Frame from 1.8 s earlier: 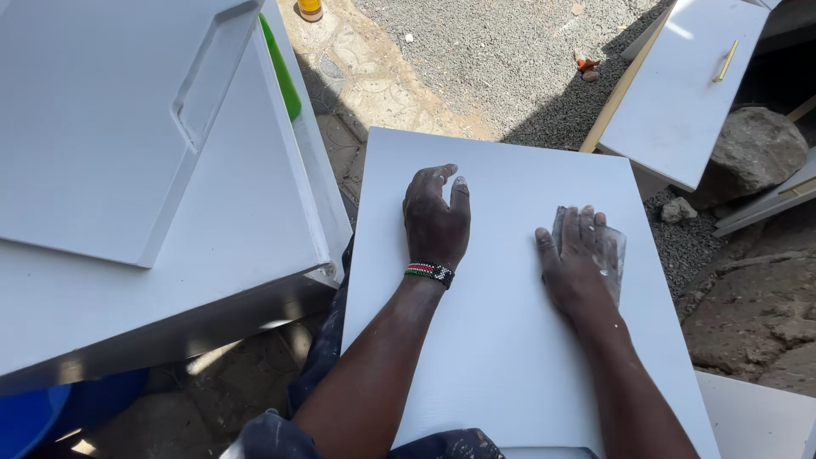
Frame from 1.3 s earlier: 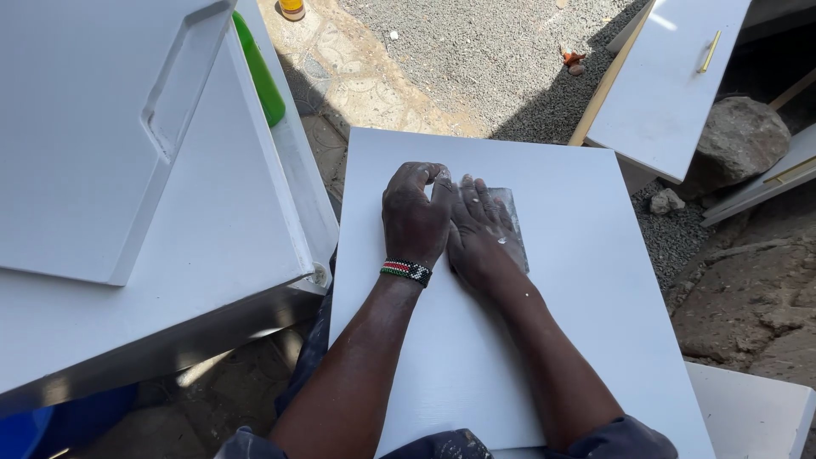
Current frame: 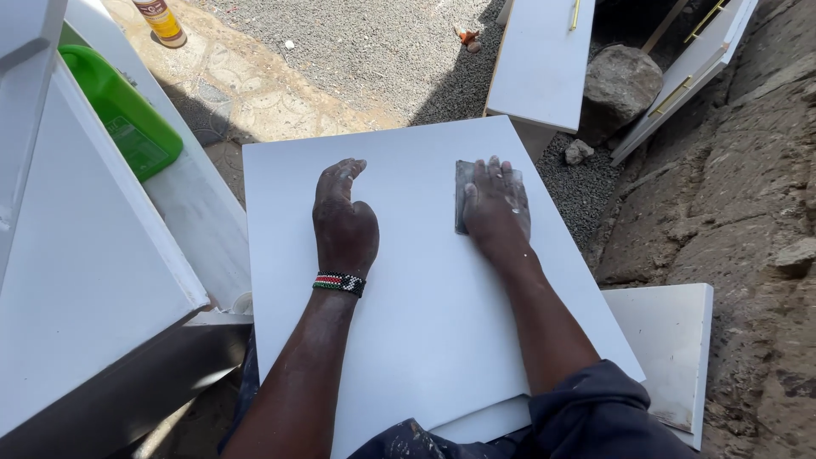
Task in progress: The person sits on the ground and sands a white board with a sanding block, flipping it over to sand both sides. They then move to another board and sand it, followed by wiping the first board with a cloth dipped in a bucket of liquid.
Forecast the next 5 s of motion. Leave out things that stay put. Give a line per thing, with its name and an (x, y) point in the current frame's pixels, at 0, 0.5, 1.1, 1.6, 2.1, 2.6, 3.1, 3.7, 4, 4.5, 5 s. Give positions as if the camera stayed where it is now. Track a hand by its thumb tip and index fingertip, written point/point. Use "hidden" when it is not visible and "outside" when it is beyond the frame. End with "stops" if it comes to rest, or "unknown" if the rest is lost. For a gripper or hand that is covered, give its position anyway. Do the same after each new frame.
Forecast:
grey folded sandpaper pad: (490, 200) (374, 235) (396, 219) (389, 204) (379, 207) (508, 182) (507, 188) (519, 203) (429, 250) (400, 257) (411, 246)
left hand: (345, 204)/(364, 163) (423, 207)/(401, 177) (449, 228)/(430, 193) (434, 211)/(403, 173) (403, 185)/(389, 167) (358, 178)/(361, 163) (378, 181)/(382, 175) (396, 186)/(399, 183) (411, 192)/(406, 182) (365, 189)/(387, 166) (395, 199)/(402, 180)
right hand: (470, 186)/(478, 163) (420, 203)/(418, 172) (453, 177)/(451, 158) (458, 177)/(456, 157) (426, 184)/(422, 164) (456, 194)/(470, 172) (483, 187)/(512, 167) (501, 196)/(522, 183) (398, 242)/(409, 206) (362, 241)/(369, 209) (368, 242)/(382, 205)

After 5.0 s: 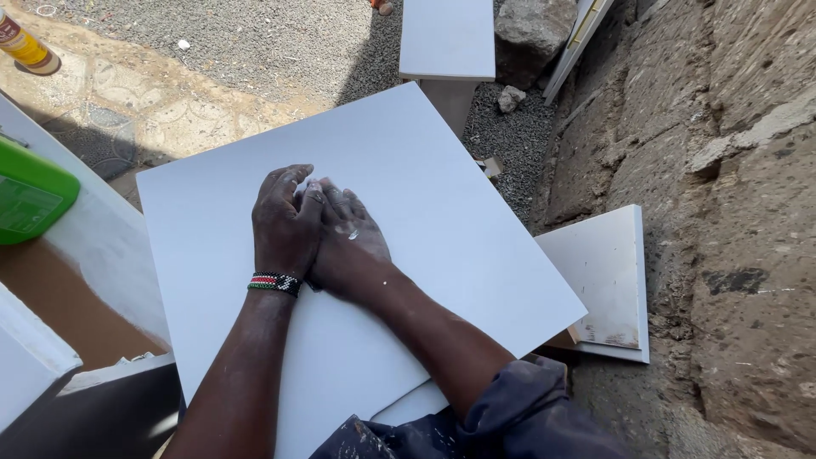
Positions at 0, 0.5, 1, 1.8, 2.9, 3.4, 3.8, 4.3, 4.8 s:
white cabinet door panel: (334, 252) (336, 253) (335, 254) (336, 251) (337, 257) (350, 262) (343, 258) (340, 259) (340, 248)
grey folded sandpaper pad: (339, 236) (344, 222) (357, 184) (323, 200) (334, 173) (299, 163) (410, 123) (199, 187) (289, 155)
left hand: (309, 192)/(312, 169) (307, 175)/(298, 167) (317, 206)/(290, 181) (300, 170)/(304, 171) (264, 178)/(237, 166) (152, 166)/(148, 191) (155, 164)/(135, 163) (127, 154)/(110, 193) (158, 144)/(148, 133)
right hand: (289, 244)/(300, 200) (299, 224)/(316, 188) (332, 178)/(354, 151) (288, 210)/(298, 179) (307, 172)/(320, 143) (267, 159)/(286, 129) (383, 114)/(404, 94) (165, 191)/(175, 150) (249, 151)/(264, 119)

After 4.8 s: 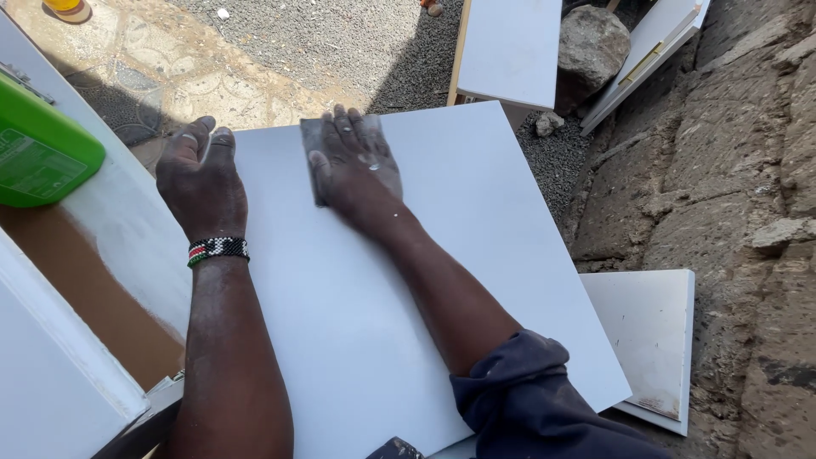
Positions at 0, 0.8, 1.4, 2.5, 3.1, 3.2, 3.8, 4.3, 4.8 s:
white cabinet door panel: (389, 265) (404, 263) (389, 269) (410, 268) (409, 273) (409, 281) (404, 286) (406, 296) (403, 311)
grey folded sandpaper pad: (347, 159) (490, 138) (466, 134) (482, 183) (420, 242) (474, 219) (499, 287) (378, 376) (436, 343)
left hand: (223, 135)/(212, 121) (233, 138)/(217, 125) (213, 156)/(196, 158) (415, 227)/(383, 189) (320, 235)/(275, 213) (355, 262)/(310, 229) (382, 290)/(373, 261) (379, 289)/(399, 282) (421, 320)/(436, 298)
right hand: (311, 152)/(326, 117) (464, 124)/(485, 106) (442, 122)/(469, 101) (460, 173)/(480, 152) (384, 247)/(398, 208) (442, 214)/(460, 184) (462, 289)/(482, 247) (327, 409)/(347, 362) (401, 359)/(406, 301)

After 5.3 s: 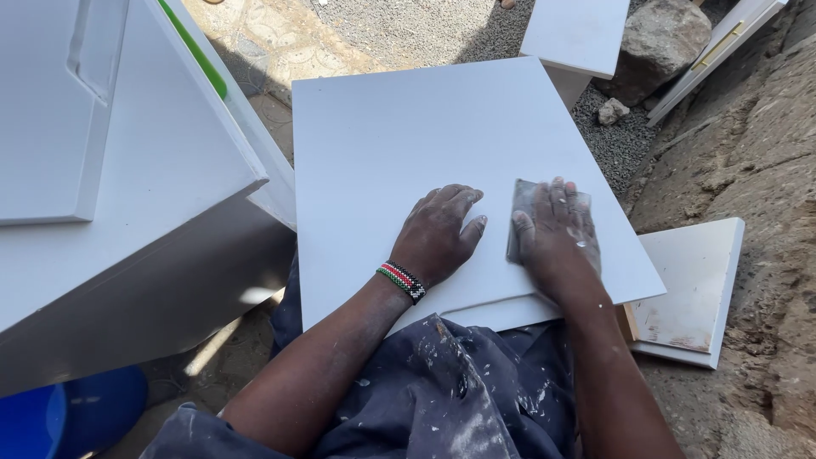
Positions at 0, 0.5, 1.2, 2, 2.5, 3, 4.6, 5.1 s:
white cabinet door panel: (446, 181) (447, 196) (446, 186) (443, 155) (468, 147) (490, 146) hidden (484, 13)
grey folded sandpaper pad: (549, 224) (587, 218) (547, 231) (559, 186) (575, 172) (514, 170) hidden outside
left hand: (482, 218)/(480, 194) (526, 312)/(509, 247) (499, 312)/(519, 268) (518, 204)/(520, 212) (500, 187)/(503, 188) (455, 182)/(457, 181) unknown
right hand: (517, 214)/(542, 190) (558, 206)/(585, 186) (513, 240)/(515, 210) (569, 209)/(532, 177) (583, 194)/(562, 165) (519, 213)/(497, 169) unknown

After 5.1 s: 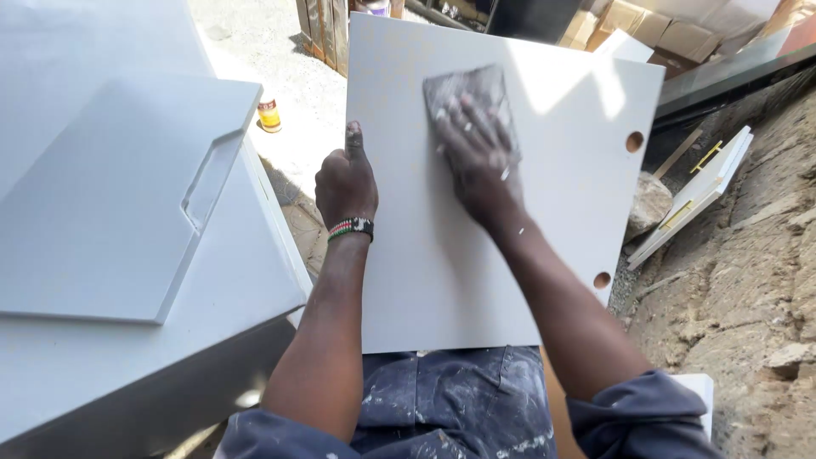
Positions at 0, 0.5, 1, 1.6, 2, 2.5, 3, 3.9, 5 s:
white cabinet door panel: (491, 198) (452, 261) (463, 283) (463, 288) (454, 285) (456, 287) (457, 284) (466, 309) (459, 303)
grey folded sandpaper pad: (472, 117) (442, 287) (447, 306) (424, 369) (433, 358) (419, 365) (430, 345) (553, 305) (524, 271)
left hand: (349, 123)/(361, 173) (344, 210)/(341, 234) (403, 258)/(391, 241) (428, 244)/(419, 254) (428, 249)/(420, 265) (413, 240)/(418, 260) (392, 237)/(412, 251) (404, 283)/(368, 269) (439, 240)/(423, 238)
right hand: (444, 145)/(440, 113) (419, 306)/(416, 281) (412, 334)/(416, 303) (392, 346)/(413, 316) (406, 341)/(431, 311) (394, 345)/(416, 307) (406, 329)/(413, 294) (518, 292)/(554, 283) (496, 269)/(514, 254)

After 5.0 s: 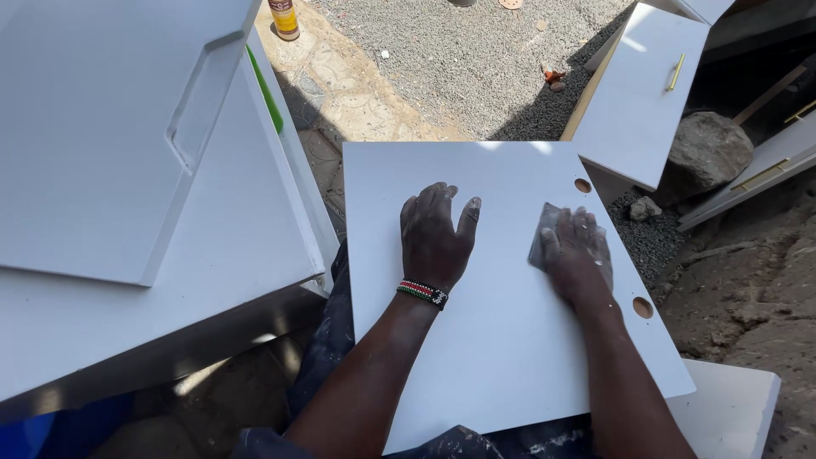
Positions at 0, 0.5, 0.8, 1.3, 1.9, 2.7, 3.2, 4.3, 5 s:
grey folded sandpaper pad: (566, 240) (507, 245) (488, 243) (418, 230) (472, 248) (446, 237) (554, 239) (563, 213) (449, 195)
left hand: (476, 203)/(456, 197) (474, 207)/(456, 198) (530, 257)/(517, 228) (475, 243)/(445, 212) (515, 260)/(493, 225) (479, 234)/(470, 210) (466, 196)/(464, 187) (440, 182)/(442, 188) (374, 166)/(346, 162)
right hand: (534, 235)/(557, 218) (485, 235)/(501, 215) (529, 235)/(555, 198) (535, 226)/(553, 197) (544, 228)/(560, 200) (518, 225)/(526, 196) (534, 227)/(553, 212) (533, 202)/(550, 188) (434, 187)/(447, 167)

